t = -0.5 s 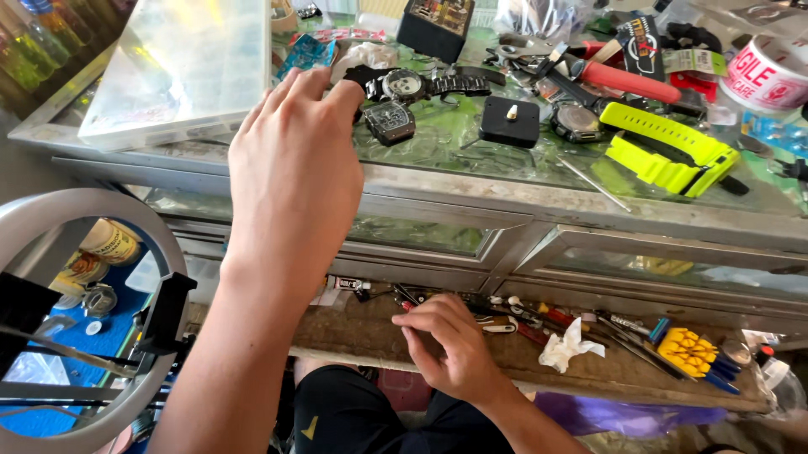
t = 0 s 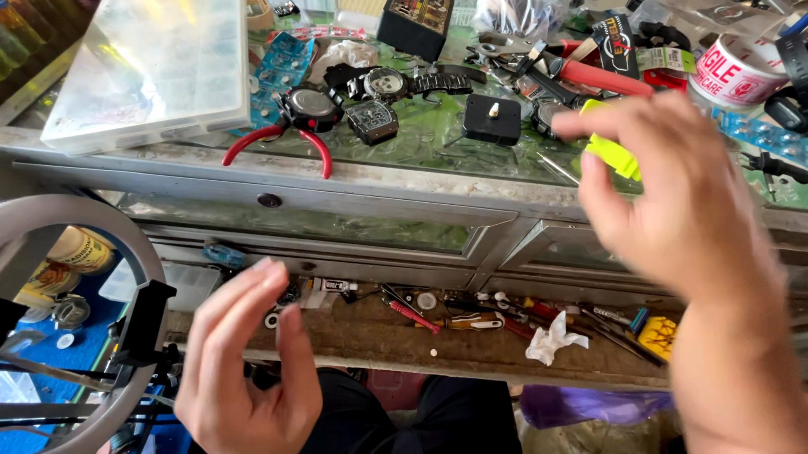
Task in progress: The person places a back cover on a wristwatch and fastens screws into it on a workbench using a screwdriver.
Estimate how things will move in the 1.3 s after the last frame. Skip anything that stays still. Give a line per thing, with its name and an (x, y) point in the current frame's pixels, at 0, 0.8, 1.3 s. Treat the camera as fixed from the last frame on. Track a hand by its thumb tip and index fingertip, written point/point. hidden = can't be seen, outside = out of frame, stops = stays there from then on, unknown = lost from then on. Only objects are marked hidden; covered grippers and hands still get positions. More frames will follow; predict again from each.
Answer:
round dark wristwatch with metal case: (549, 116) (596, 62) (368, 343)
left hand: (286, 306)/(277, 277) (265, 385)/(265, 365) (329, 380)/(319, 356)
right hand: (591, 155)/(565, 126) (587, 100)/(586, 24) (349, 366)/(368, 326)

